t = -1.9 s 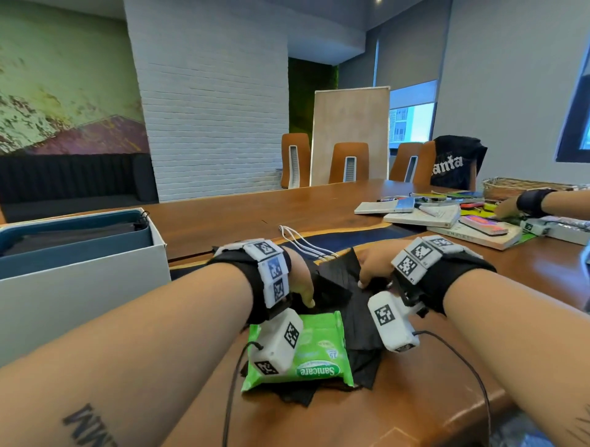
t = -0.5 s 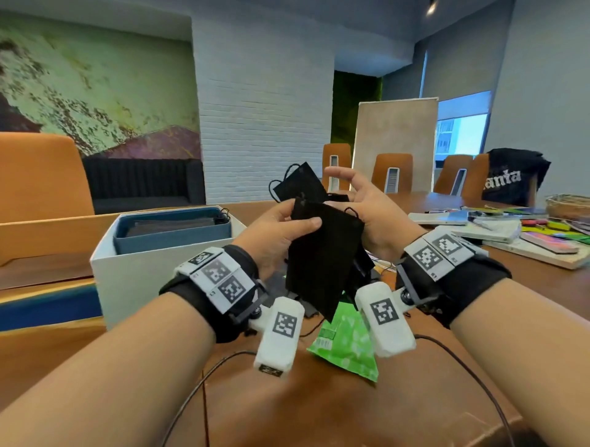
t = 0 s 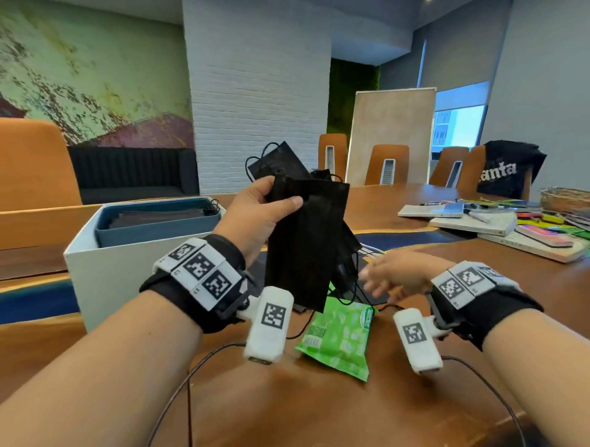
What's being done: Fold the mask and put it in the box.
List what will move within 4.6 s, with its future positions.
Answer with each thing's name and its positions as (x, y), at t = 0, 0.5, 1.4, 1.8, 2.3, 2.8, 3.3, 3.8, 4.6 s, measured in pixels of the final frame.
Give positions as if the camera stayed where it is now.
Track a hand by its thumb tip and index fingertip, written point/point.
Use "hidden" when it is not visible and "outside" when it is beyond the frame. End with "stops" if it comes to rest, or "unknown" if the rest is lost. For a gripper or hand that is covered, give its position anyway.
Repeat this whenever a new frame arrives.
bunch of black face masks: (304, 235) (292, 223) (217, 209) (240, 255) (258, 246) (230, 285) (227, 269) (236, 289) (239, 210)
left hand: (301, 203)/(303, 189) (285, 188)/(286, 175) (199, 159)/(200, 140) (248, 215)/(252, 204) (245, 214)/(206, 147) (244, 254)/(248, 213) (233, 242)/(238, 226) (247, 279)/(256, 258) (240, 205)/(252, 191)
right hand: (363, 277)/(362, 283) (329, 295)/(320, 286) (285, 211)/(270, 198) (255, 218)/(239, 214) (271, 231)/(265, 209) (239, 237)/(236, 234) (234, 250)/(227, 249) (239, 257)/(237, 251) (364, 283)/(385, 281)

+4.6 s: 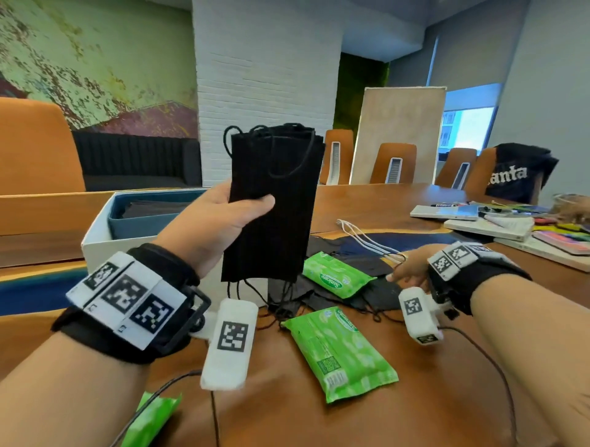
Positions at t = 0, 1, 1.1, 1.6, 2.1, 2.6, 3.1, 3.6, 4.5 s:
bunch of black face masks: (273, 205) (271, 233) (270, 232) (257, 228) (184, 191) (212, 203) (159, 157) (130, 127) (90, 136)
black face mask: (383, 293) (407, 248) (412, 233) (325, 179) (228, 199) (223, 207) (175, 162) (157, 141) (125, 148)
left hand: (274, 199)/(288, 185) (269, 217)/(282, 212) (268, 217)/(282, 212) (242, 186)/(266, 199) (171, 151)/(228, 172) (210, 172)/(235, 187) (139, 135)/(179, 142) (128, 127)/(160, 124) (79, 155)/(65, 145)
right hand: (386, 285)/(409, 284) (413, 244)/(412, 242) (413, 229)/(409, 220) (345, 176)/(334, 173) (247, 199)/(244, 196) (240, 213)/(237, 208) (244, 190)/(250, 191) (206, 173)/(196, 159) (190, 162)/(186, 160)

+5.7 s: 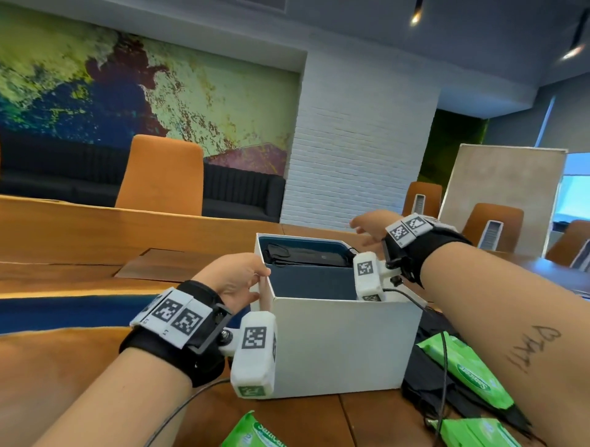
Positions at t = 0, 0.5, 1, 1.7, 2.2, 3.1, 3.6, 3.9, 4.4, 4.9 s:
black face mask: hidden hidden hidden hidden (473, 282) (453, 295) (448, 312) (455, 303) (440, 265) (441, 265)
left hand: (270, 273)/(265, 265) (324, 224)/(337, 226) (414, 293)/(412, 291) (379, 297)/(389, 305) (415, 278)/(408, 264) (446, 292)/(453, 274) (439, 292)/(438, 290) (445, 298)/(443, 281) (426, 274)/(443, 270) (425, 274)/(441, 276)
right hand: (347, 224)/(350, 227) (428, 172)/(416, 183) (458, 338)/(467, 362) (426, 372)/(448, 374) (498, 285)/(497, 285) (477, 319)/(446, 295) (473, 333)/(437, 300) (472, 316)/(463, 297) (492, 328)/(489, 337) (473, 382)/(489, 373)

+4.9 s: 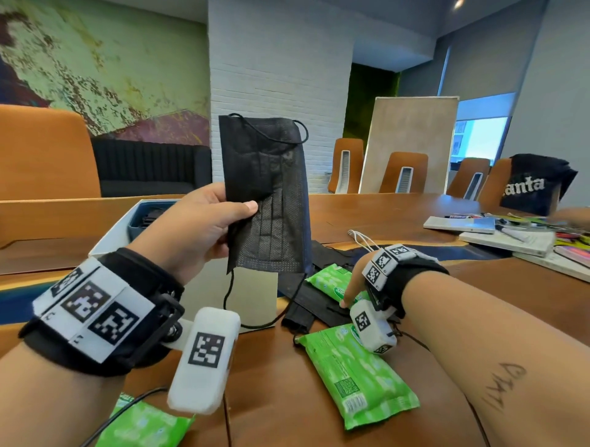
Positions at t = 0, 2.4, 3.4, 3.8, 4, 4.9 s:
black face mask: (267, 194) (291, 221) (285, 224) (281, 228) (273, 230) hidden
black face mask: hidden (350, 303) (380, 247) (363, 236) (356, 236) (286, 247)
green wet wipes pack: (336, 283) hidden (474, 322) stops
left hand: (257, 205)/(264, 204) (279, 228)/(291, 222) (274, 229)/(286, 220) (270, 230)/(283, 220) (265, 233)/(277, 224) (286, 242)/(291, 230)
right hand: (341, 298)/(359, 289) (367, 306)/(366, 298) (401, 236)/(386, 233) (377, 214)/(376, 186) (362, 199)/(357, 171) (314, 194)/(294, 201)

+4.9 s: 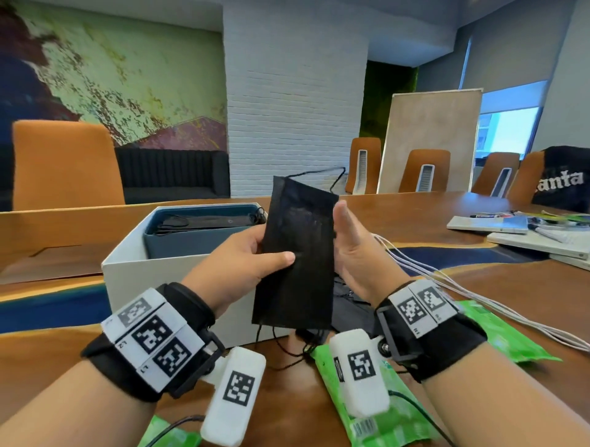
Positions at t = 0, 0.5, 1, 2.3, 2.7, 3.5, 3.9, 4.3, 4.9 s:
black face mask: (297, 254) (307, 270) (311, 265) (262, 202) (260, 201) (245, 204) (240, 218) stops
black face mask: hidden hidden hidden hidden (299, 324) (313, 234) (295, 157) (235, 204) (266, 203)
left hand: (297, 250)/(302, 237) (304, 271)/(310, 258) (315, 281)/(322, 273) (269, 211)/(270, 206) (267, 209)/(269, 203) (251, 209)/(254, 203) (244, 222)/(252, 210) (212, 172)/(256, 205) (261, 210)/(271, 198)
right hand: (325, 198)/(306, 205) (321, 240)/(311, 223) (326, 237)/(315, 214) unknown

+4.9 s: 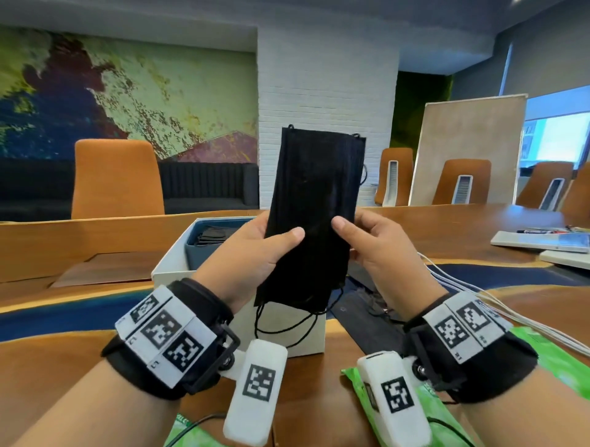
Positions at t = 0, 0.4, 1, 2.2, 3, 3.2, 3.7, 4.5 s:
black face mask: (312, 219) (329, 208) (317, 228) (317, 240) (308, 213) (306, 208) (304, 207) (330, 263)
black face mask: hidden hidden hidden hidden (437, 353) (438, 354) (432, 351) (434, 275)
left hand: (302, 225)/(312, 213) (279, 201)/(301, 214) (277, 202)/(311, 216) (318, 243)/(322, 229) (307, 228)/(311, 218) (304, 225)/(308, 215) (303, 224)/(312, 212) (320, 270)/(338, 254)
right hand: (331, 221)/(325, 220) (356, 205)/(340, 219) (339, 219)/(335, 215) (328, 226)/(327, 217) (410, 310)/(429, 317) (428, 352)/(453, 340) (412, 369)/(429, 354) (443, 253)/(447, 249)

